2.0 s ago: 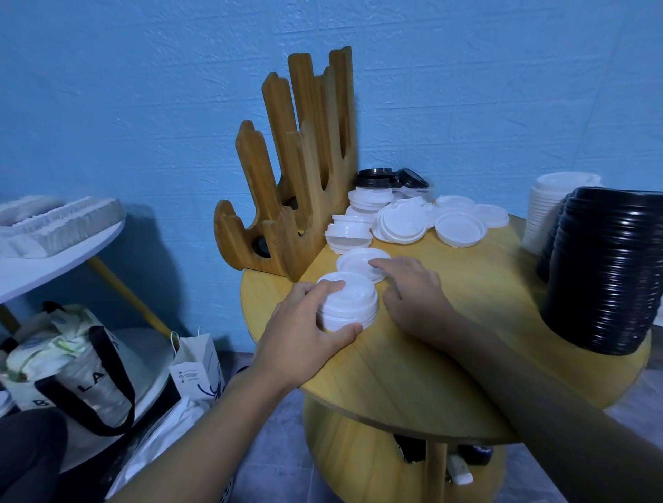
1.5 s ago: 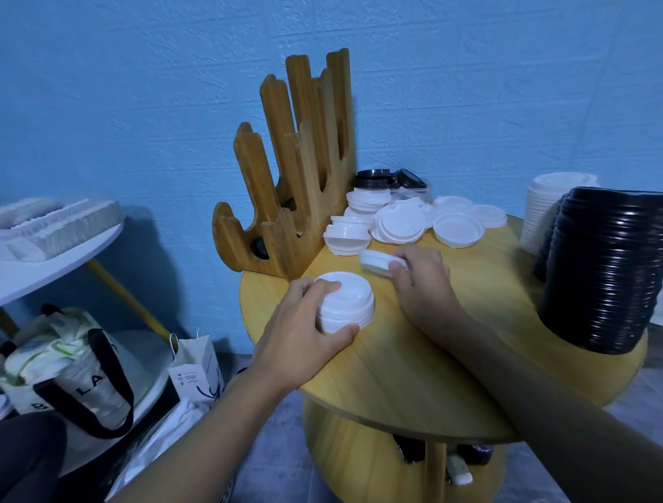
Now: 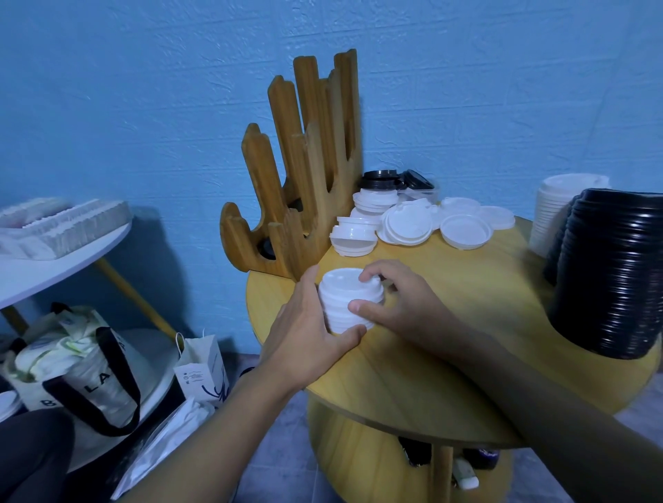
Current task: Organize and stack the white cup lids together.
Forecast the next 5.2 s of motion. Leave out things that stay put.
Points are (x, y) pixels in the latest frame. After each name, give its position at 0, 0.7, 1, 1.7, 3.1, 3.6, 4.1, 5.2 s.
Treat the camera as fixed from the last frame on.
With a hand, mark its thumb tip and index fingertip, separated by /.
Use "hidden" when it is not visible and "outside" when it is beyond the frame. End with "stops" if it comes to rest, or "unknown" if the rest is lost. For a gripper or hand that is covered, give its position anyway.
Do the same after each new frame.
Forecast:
stack of white cup lids: (350, 304) (348, 303) (349, 300) (344, 298) (346, 300) (341, 303) (342, 301) (332, 293)
white cup lid: (353, 233) (353, 233) (353, 233) (353, 229) (399, 284) (356, 276) (343, 282) (330, 280)
white cup lid: hidden hidden hidden hidden (345, 243) (345, 243) (345, 243) (364, 253)
left hand: (367, 327)/(323, 261) (367, 326)/(324, 265) (363, 321)/(339, 274) (358, 314)/(333, 269) (359, 318)/(333, 272) (362, 315)/(316, 261) (361, 314)/(337, 271) (348, 308)/(301, 257)
right hand: (349, 303)/(356, 279) (362, 304)/(352, 287) (372, 254)/(366, 247) (352, 240)/(362, 213) (390, 280)/(395, 265) (351, 294)/(352, 275) (353, 284)/(344, 271) (351, 266)/(362, 244)

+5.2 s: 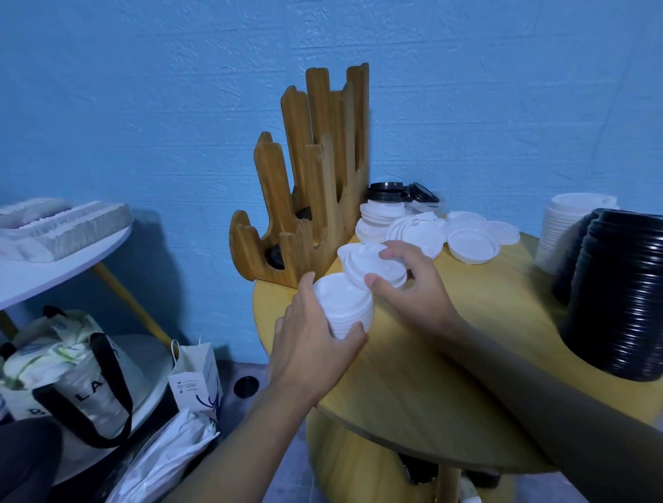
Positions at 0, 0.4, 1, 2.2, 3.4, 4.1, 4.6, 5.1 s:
stack of white cup lids: (344, 306) (344, 309) (347, 310) (346, 303) (345, 308) (363, 292) (365, 286) (365, 286)
white cup lid: (376, 265) (345, 287) (350, 291) (342, 289) hidden hidden hidden hidden
white cup lid: (352, 253) (352, 253) (352, 253) (398, 262) (349, 283) (364, 275) (364, 268) (367, 268)
white cup lid: (423, 236) (423, 236) (423, 236) (423, 236) (423, 236) (424, 238) (421, 234) (396, 242)
left hand: (360, 321)/(312, 269) (364, 315)/(318, 268) (362, 318)/(335, 275) (360, 318)/(335, 277) (364, 317)/(309, 260) (374, 311)/(351, 266) (375, 304)/(352, 258) (379, 307)/(351, 256)
right hand: (364, 279)/(376, 257) (347, 306)/(342, 281) (338, 308)/(342, 283) (422, 249)/(418, 246) (350, 306)/(342, 285) (410, 246)/(425, 233) (408, 245)/(422, 221) (387, 247)/(392, 228)

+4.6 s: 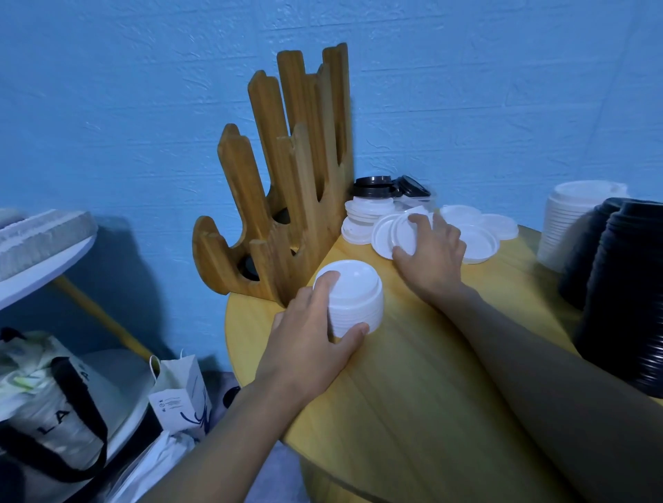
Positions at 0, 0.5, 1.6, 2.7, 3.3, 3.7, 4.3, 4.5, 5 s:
white cup lid: (412, 233) (385, 247) (352, 286) (342, 279) (345, 277) (345, 278) hidden hidden hidden
white cup lid: hidden hidden (385, 240) (390, 252) (388, 261) (393, 270) (358, 261) (347, 271) (344, 273)
left hand: (364, 318)/(336, 267) (368, 322)/(334, 265) (365, 319)/(340, 265) (359, 315)/(334, 266) (360, 315)/(336, 266) (360, 316)/(335, 266) (363, 316)/(309, 246) (364, 315)/(307, 243) (363, 319)/(331, 262)
right hand: (399, 246)/(413, 218) (375, 252)/(380, 230) (338, 309)/(344, 268) (394, 269)/(383, 264) (417, 235)/(415, 225) (382, 270)/(395, 240) (357, 271)/(356, 252) (348, 285)/(342, 265) (369, 258)/(363, 243)

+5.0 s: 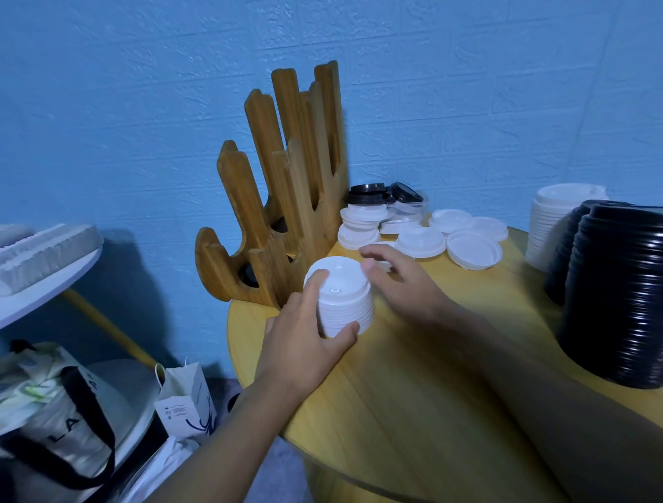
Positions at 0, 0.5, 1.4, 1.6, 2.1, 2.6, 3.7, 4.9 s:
stack of white cup lids: (341, 298) (342, 297) (341, 298) (341, 298) (340, 297) (340, 299) (339, 298) (368, 277)
white cup lid: (384, 254) (382, 266) (383, 281) (385, 282) (366, 245) (338, 272) (335, 276) hidden
white cup lid: (421, 241) (421, 241) (421, 241) (421, 241) (421, 241) (421, 241) (390, 275) (367, 249)
left hand: (356, 321)/(325, 268) (356, 320)/(325, 266) (357, 321)/(326, 268) (356, 321)/(325, 268) (357, 321)/(308, 256) (357, 321)/(326, 258) (356, 317)/(327, 272) (388, 291)/(357, 246)
right hand: (362, 263)/(356, 249) (386, 268)/(380, 268) (375, 289)/(381, 275) (372, 292)/(384, 268) (368, 261)/(366, 240) (342, 291)/(326, 275) (381, 282)/(392, 270) (372, 255)/(369, 240)

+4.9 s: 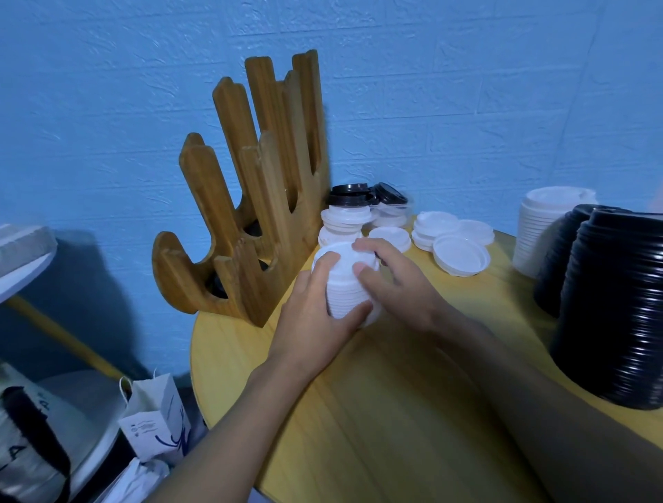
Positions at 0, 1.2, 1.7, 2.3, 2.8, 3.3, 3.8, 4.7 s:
white cup lid: (461, 255) (393, 277) (399, 230) (348, 258) (341, 258) (340, 256) (342, 255) hidden
white cup lid: (390, 239) (390, 239) (390, 239) (390, 239) (387, 239) (384, 254) (379, 222) (341, 255)
left hand: (370, 303)/(337, 252) (366, 303)/(337, 253) (368, 305)/(312, 234) (371, 304)/(331, 240) (366, 302)/(332, 252) (365, 303)/(331, 251) (367, 303)/(311, 230) (367, 302)/(333, 250)
right hand: (353, 263)/(351, 246) (397, 272)/(396, 260) (390, 238)/(404, 220) (344, 277)/(337, 254) (368, 258)/(382, 230) (377, 262)/(385, 257) (372, 232)/(387, 215) (410, 233)/(427, 223)

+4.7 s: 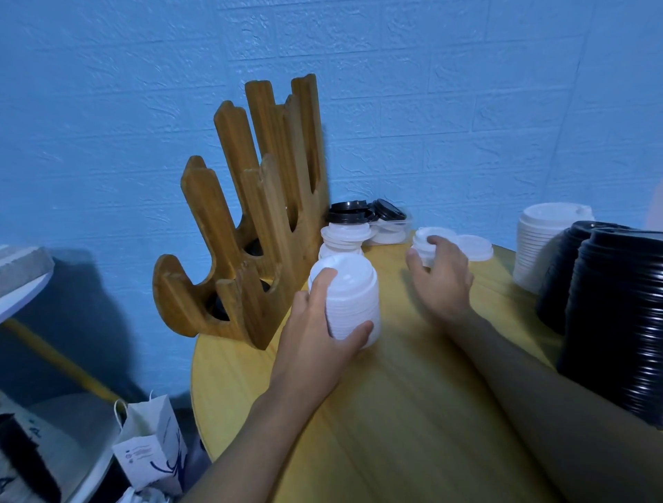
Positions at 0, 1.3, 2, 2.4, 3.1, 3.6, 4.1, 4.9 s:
stack of white cup lids: (348, 300) (347, 310) (346, 315) (351, 316) (352, 312) (353, 312) (350, 312) (360, 316)
white cup lid: (434, 242) (417, 259) (347, 279) (351, 284) (350, 284) (351, 284) (350, 283) hidden
white cup lid: hidden (430, 294) (430, 294) (430, 294) (417, 288) (412, 304) (409, 316) (366, 284)
left hand: (371, 322)/(336, 270) (370, 334)/(332, 277) (381, 343)/(305, 267) (377, 341)/(320, 261) (375, 346)/(328, 276) (374, 345)/(326, 272) (376, 345)/(307, 261) (383, 348)/(327, 260)
right hand: (411, 250)/(428, 239) (404, 267)/(428, 248) (351, 299)/(350, 263) (347, 306)/(351, 266) (417, 300)/(402, 281) (441, 274)/(420, 267) (394, 331)/(400, 289) (350, 306)/(343, 275)

